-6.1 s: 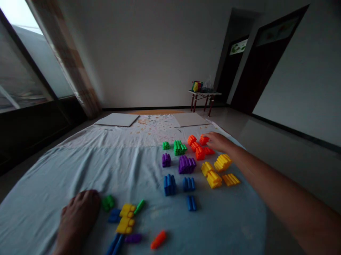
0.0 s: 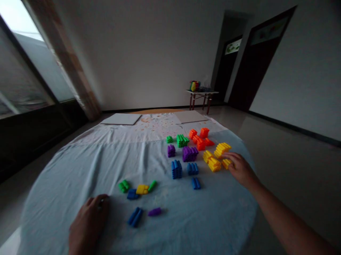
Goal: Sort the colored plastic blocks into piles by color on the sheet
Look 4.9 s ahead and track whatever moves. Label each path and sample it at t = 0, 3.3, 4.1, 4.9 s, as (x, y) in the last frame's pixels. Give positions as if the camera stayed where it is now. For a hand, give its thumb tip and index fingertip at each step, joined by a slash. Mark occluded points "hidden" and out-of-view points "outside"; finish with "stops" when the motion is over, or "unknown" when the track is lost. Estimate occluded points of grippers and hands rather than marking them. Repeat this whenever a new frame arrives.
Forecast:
green double block: (124, 186) (183, 135) hidden hidden
right hand: (228, 165)/(218, 157) (185, 137)/(178, 133) (168, 143)/(162, 138) (144, 189)/(134, 185)

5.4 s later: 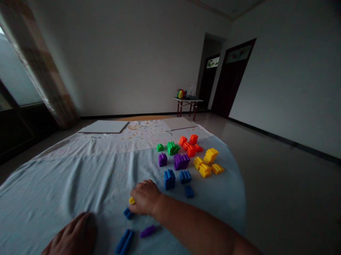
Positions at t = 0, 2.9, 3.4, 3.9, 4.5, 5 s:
yellow block: (132, 200) (224, 163) (222, 165) (223, 168) stops
purple single peg block: (148, 231) (148, 231) (148, 231) (148, 231) (151, 218) (154, 212)
right hand: (130, 208)/(136, 199) (230, 167)/(219, 158) (226, 168)/(214, 161) (208, 177)/(200, 174) (150, 227)/(147, 220) (156, 219)/(150, 211)

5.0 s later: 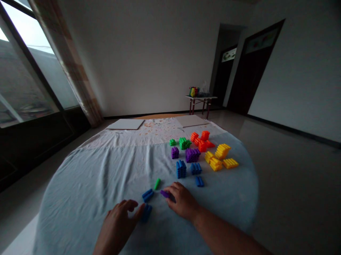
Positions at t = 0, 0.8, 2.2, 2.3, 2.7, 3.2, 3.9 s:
purple single peg block: (167, 195) (181, 172) hidden hidden hidden hidden hidden
blue double block: (146, 212) (154, 200) (154, 200) (154, 201) (170, 204) (209, 177) (205, 182)
left hand: (142, 206)/(139, 211) (136, 184)/(135, 188) (129, 185)/(133, 190) (129, 185)/(133, 190) (129, 185)/(132, 187) (118, 196)/(119, 194) (120, 195)/(120, 194)
right hand: (168, 200)/(163, 193) (182, 178)/(182, 173) (150, 212)/(152, 197) (151, 213)/(152, 197) (175, 213)/(165, 200) (213, 183)/(204, 171) (203, 185)/(194, 179)

